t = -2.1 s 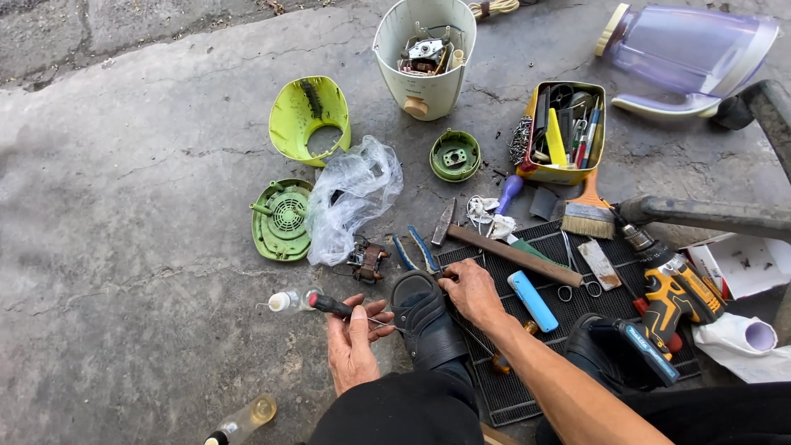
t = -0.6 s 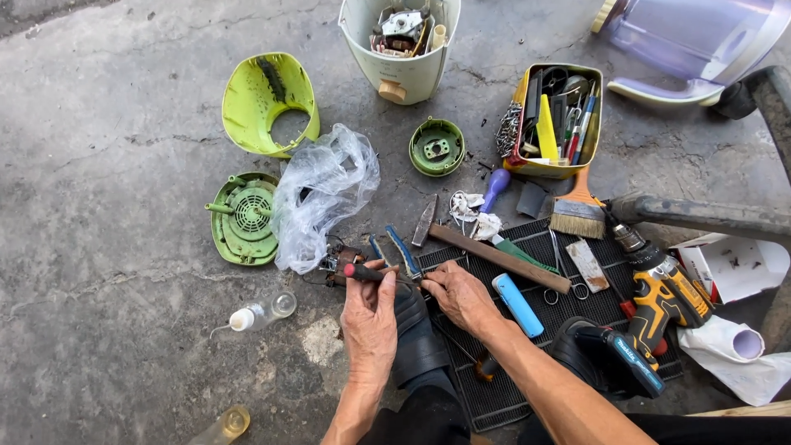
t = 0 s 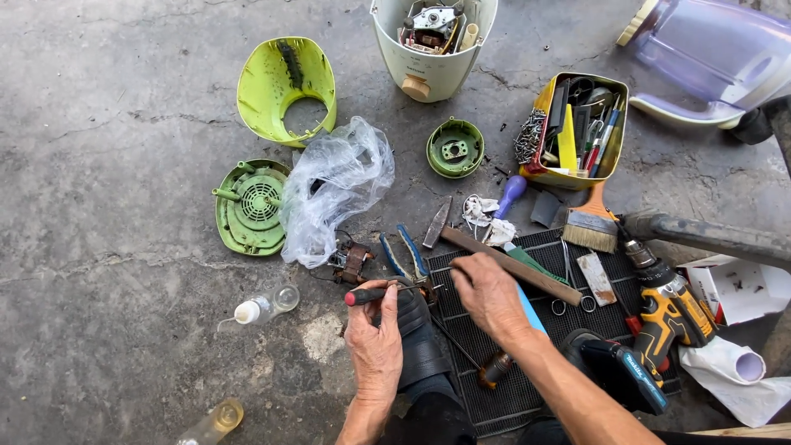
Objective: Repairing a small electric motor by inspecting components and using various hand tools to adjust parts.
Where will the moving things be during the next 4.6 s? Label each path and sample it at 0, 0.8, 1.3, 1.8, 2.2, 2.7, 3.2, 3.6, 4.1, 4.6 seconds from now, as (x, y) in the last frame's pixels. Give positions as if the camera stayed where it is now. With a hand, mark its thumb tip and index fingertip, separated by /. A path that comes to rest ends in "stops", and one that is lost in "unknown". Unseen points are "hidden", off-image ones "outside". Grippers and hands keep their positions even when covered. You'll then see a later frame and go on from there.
red and black handled screwdriver: (381, 292) (394, 301) (401, 308) (403, 301) (403, 294) (402, 293) (404, 292) (413, 294) (409, 290) (407, 291)
hammer with wooden handle: (506, 263) (498, 256) (496, 255) (481, 244) (485, 256) (474, 273) (462, 270) (450, 263) (440, 265) (403, 253)
left hand: (395, 297)/(389, 286) (414, 300)/(405, 292) (423, 304)/(414, 293) (424, 297)/(414, 291) (422, 294)/(414, 288) (422, 291)/(417, 284) (424, 290)/(420, 284) (428, 293)/(421, 284) (426, 290)/(417, 285) (421, 295)/(419, 288)
right hand: (455, 274)/(454, 265) (505, 257)/(509, 244) (499, 264)/(505, 248) (471, 270)/(476, 260) (488, 270)/(499, 259) (476, 286)/(482, 253) (457, 281)/(451, 257) (449, 277)/(454, 259) (446, 286)/(430, 257) (419, 281)/(399, 252)

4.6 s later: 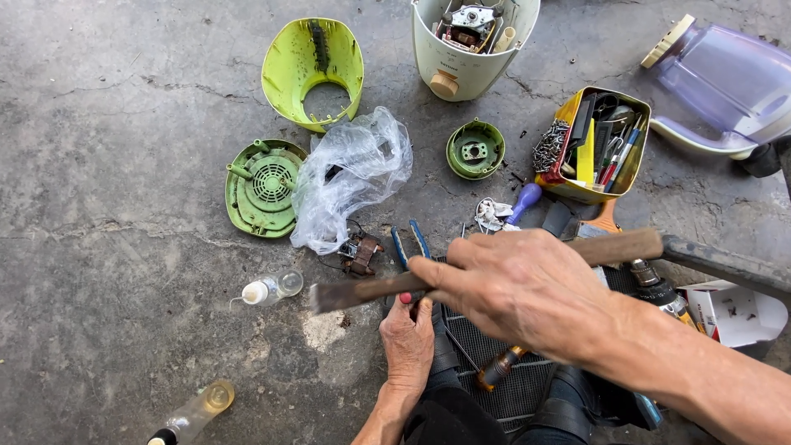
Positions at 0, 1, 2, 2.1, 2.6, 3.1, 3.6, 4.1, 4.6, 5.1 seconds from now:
red and black handled screwdriver: (412, 297) (418, 300) (538, 343) (541, 358) (499, 333) (530, 332) (563, 351) (539, 409) (524, 403) (515, 396)
hammer with wooden handle: (488, 269) (525, 272) (571, 347) (569, 347) (558, 339) stops
copper-wound motor rotor with metal bracket: (441, 290) (441, 290) (441, 290) (440, 297) (430, 293) (451, 256) (516, 375) (484, 404) (478, 386) (474, 374)
left hand: (426, 302)/(424, 295) (437, 301)/(432, 290) (466, 330)/(448, 267) (441, 317)/(430, 277) (428, 303)/(420, 273) (475, 261)/(459, 250) (517, 360)/(508, 351) (447, 357)/(481, 369) (445, 350)/(474, 355) (442, 344)/(466, 338)
right hand: (443, 291)/(423, 259) (476, 282)/(464, 244) (560, 295)/(534, 309) (544, 305)/(519, 314) (499, 340)/(486, 321) (541, 322)/(507, 315) (573, 372)/(557, 321) (557, 435)/(532, 399) (541, 416)/(516, 398) (530, 410)/(508, 388)

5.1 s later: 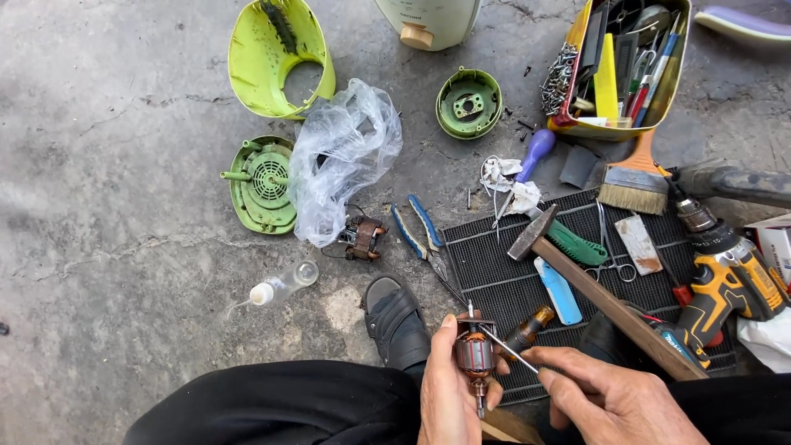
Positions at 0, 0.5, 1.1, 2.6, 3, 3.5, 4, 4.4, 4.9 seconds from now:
red and black handled screwdriver: (538, 371) (552, 381) (548, 345) (556, 329) (559, 320) (540, 340) (515, 298) (516, 264) (495, 269)
copper-wound motor rotor with metal bracket: (475, 354) (467, 349) (488, 354) (511, 354) (520, 350) (513, 350) (481, 305) (472, 286) (343, 248)
left hand: (442, 323)/(477, 312) (438, 315)/(469, 319) (440, 325)/(492, 330) (459, 326)/(504, 317) (474, 332)/(508, 314) (484, 321)/(509, 315) (449, 285)/(473, 285) (502, 313)/(469, 238) (382, 267)/(367, 254)
right hand: (553, 387)/(531, 363) (572, 394)/(544, 367) (512, 372)/(511, 341) (549, 337)/(527, 320) (556, 332)/(534, 316) (544, 317)/(530, 351) (516, 285)/(504, 323) (515, 263)/(515, 304) (502, 280)/(501, 299)

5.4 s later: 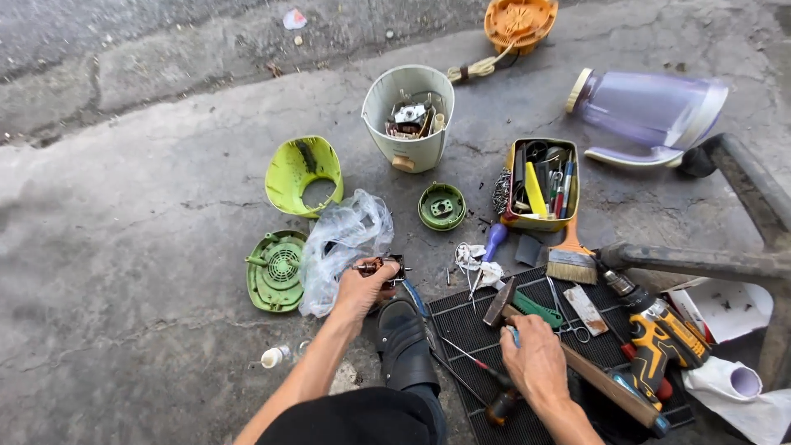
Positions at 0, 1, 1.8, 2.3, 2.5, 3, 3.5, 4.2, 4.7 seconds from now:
hammer with wooden handle: (575, 361) (575, 361) (514, 338) (454, 301) (450, 301) (450, 300) (455, 293) (454, 288) (452, 298)
copper-wound motor rotor with metal bracket: (377, 268) (386, 266) (401, 268) (402, 264) (402, 266) stops
blue-handled pliers: (415, 300) (411, 261) (413, 264) (413, 264) (413, 264) hidden hidden hidden hidden
left hand: (394, 267)/(388, 266) (396, 271)/(386, 256) (415, 275)/(401, 261) (415, 273)/(400, 255) (417, 276)/(403, 253) (417, 282)/(402, 244) (415, 282)/(404, 242) (413, 283)/(404, 241) (418, 286)/(409, 245)
right hand: (506, 332)/(515, 324) (434, 280)/(430, 257) (492, 331)/(497, 322) (438, 287)/(438, 282) (436, 292)/(436, 288) (436, 288)/(435, 285) (440, 280)/(442, 271) (442, 279)/(447, 265) (443, 288)/(445, 272)

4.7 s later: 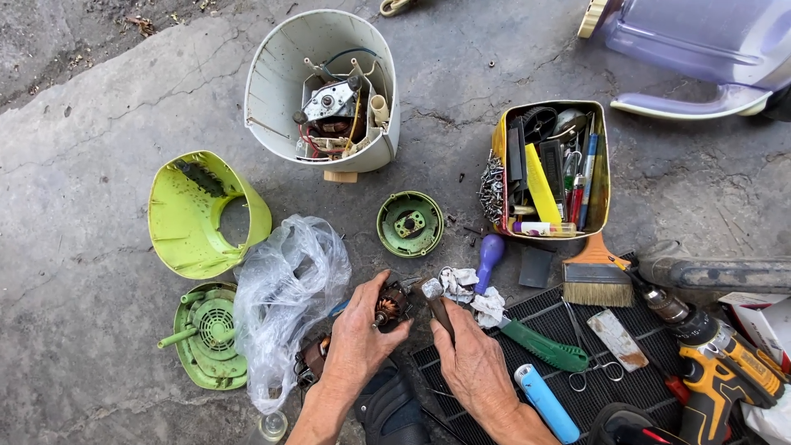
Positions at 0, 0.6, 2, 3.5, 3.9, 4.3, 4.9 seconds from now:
hammer with wooden handle: (454, 342) (456, 337) (447, 341) (443, 350) (444, 351) (468, 360) (467, 364)
right hand: (439, 329)/(441, 301) (437, 327)/(441, 299) (430, 328)/(434, 297) (426, 335)/(429, 305) (427, 336)/(435, 305) (451, 348)/(460, 321) (450, 351)/(459, 322)

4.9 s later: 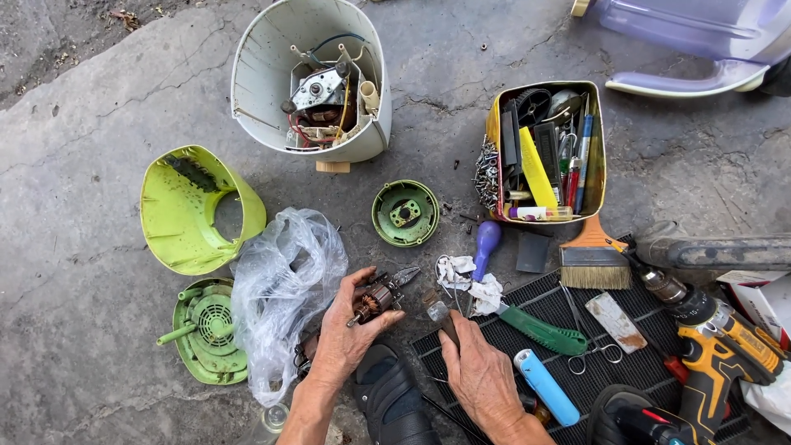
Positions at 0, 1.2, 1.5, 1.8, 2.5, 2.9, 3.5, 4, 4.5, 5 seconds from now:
hammer with wooden handle: (462, 355) (440, 333) (443, 330) (443, 336) (446, 335) (449, 342) (452, 335) (466, 364) (440, 377) (440, 377)
copper-wound motor rotor with metal bracket: (374, 300) (383, 297) (384, 297) (383, 296) (383, 294) (383, 296) (386, 294) (372, 304) (357, 349) (364, 348)
left hand: (402, 321)/(374, 270) (407, 314)/(379, 270) (405, 315)/(375, 271) (405, 315)/(377, 270) (407, 313)/(380, 273) (406, 315)/(379, 274) (407, 314)/(380, 274) (399, 324)/(371, 276) (376, 390)/(361, 305) (369, 380)/(361, 312)
right hand: (446, 343)/(454, 313) (423, 325)/(431, 290) (425, 323)/(432, 291) (426, 327)/(434, 293) (423, 324)/(430, 293) (427, 326)/(431, 298) (431, 321)/(441, 293) (444, 351)/(452, 320) (403, 389)/(400, 301) (400, 386)/(399, 307)

